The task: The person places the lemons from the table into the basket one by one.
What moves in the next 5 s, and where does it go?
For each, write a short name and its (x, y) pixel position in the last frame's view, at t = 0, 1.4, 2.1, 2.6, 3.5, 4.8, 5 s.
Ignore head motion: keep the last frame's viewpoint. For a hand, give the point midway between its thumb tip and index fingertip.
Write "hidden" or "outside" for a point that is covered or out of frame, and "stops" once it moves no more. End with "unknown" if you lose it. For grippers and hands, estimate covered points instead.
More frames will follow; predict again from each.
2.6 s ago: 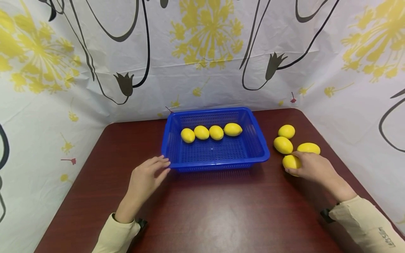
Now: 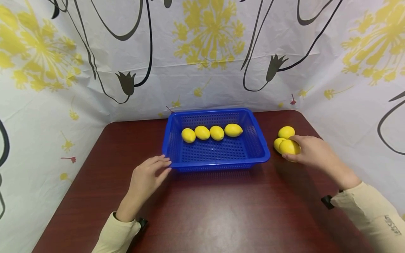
yellow lemon: (290, 148) (283, 139) (277, 135) (271, 132) (254, 129) (233, 132) (229, 132)
right hand: (291, 149) (284, 139) (277, 135) (272, 132) (255, 130) (234, 135) (230, 135)

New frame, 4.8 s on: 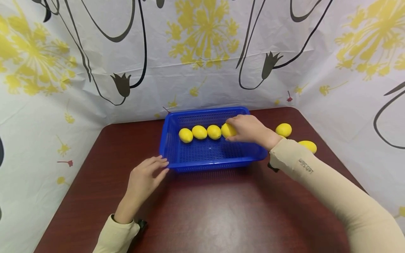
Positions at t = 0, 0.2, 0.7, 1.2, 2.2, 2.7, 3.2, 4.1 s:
yellow lemon: (230, 131) (226, 131) (216, 132) (208, 132) (191, 126) (186, 126) (182, 130) (180, 130)
right hand: (231, 134) (227, 134) (217, 135) (210, 136) (193, 129) (186, 129) (183, 132) (181, 132)

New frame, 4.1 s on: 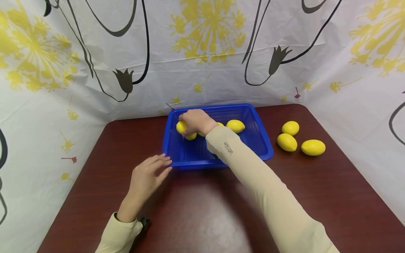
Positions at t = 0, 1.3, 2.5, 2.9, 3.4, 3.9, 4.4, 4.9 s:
yellow lemon: (184, 128) (186, 140) stops
right hand: (185, 129) (185, 142) (187, 144) (186, 141) (186, 128) (193, 122) (210, 122) (231, 123)

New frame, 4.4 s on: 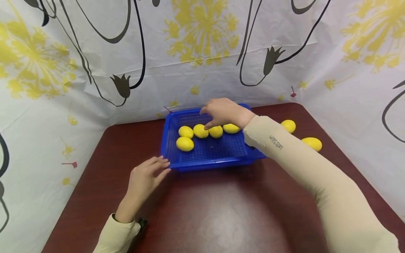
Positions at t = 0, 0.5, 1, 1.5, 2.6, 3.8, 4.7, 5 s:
right hand: (206, 123) (227, 124) (255, 117) (278, 124) (283, 140) stops

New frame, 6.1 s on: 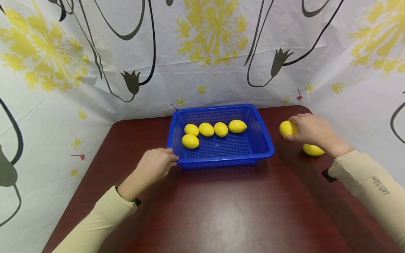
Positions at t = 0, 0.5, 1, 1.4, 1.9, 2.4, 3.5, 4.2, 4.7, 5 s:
yellow lemon: (289, 129) (288, 126) (283, 123) (277, 121) (269, 120) (261, 120) (244, 122) (236, 122) (231, 120) (228, 118)
right hand: (291, 129) (290, 128) (284, 124) (279, 122) (271, 121) (262, 121) (246, 124) (238, 123) (234, 122) (231, 120)

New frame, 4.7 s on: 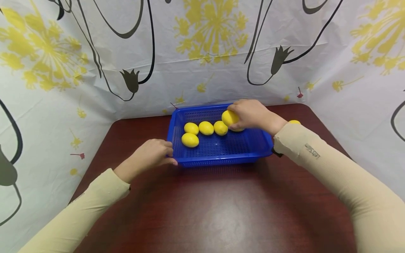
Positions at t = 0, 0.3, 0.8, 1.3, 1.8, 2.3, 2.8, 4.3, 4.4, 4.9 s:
yellow lemon: (231, 119) (227, 117) (220, 115) (212, 117) (209, 120) (205, 125) (204, 128) (202, 135) stops
right hand: (233, 121) (230, 119) (221, 117) (213, 120) (209, 121) (206, 127) (205, 130) (206, 137) stops

